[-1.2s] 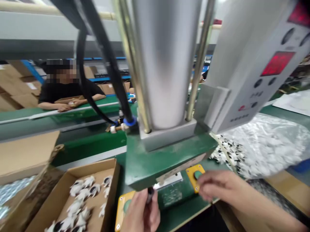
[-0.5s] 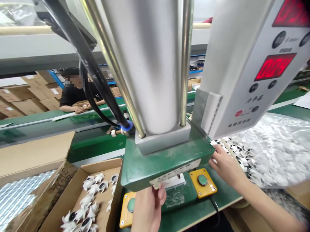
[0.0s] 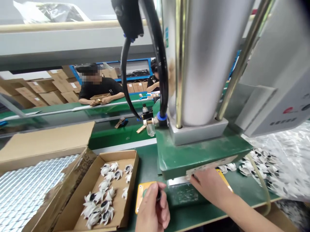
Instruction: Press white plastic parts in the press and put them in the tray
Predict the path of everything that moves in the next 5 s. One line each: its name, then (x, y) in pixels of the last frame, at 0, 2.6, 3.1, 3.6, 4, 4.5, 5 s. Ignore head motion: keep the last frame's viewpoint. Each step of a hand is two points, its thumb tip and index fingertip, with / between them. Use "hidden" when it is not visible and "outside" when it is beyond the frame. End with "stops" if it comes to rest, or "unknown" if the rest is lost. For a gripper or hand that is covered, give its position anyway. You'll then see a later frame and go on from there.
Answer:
right hand: (186, 171)/(187, 175) (184, 172)/(179, 176) (226, 168)/(220, 166) (192, 166)/(185, 172) (191, 169)/(187, 177) (191, 173)/(188, 180) (227, 193)/(217, 178)

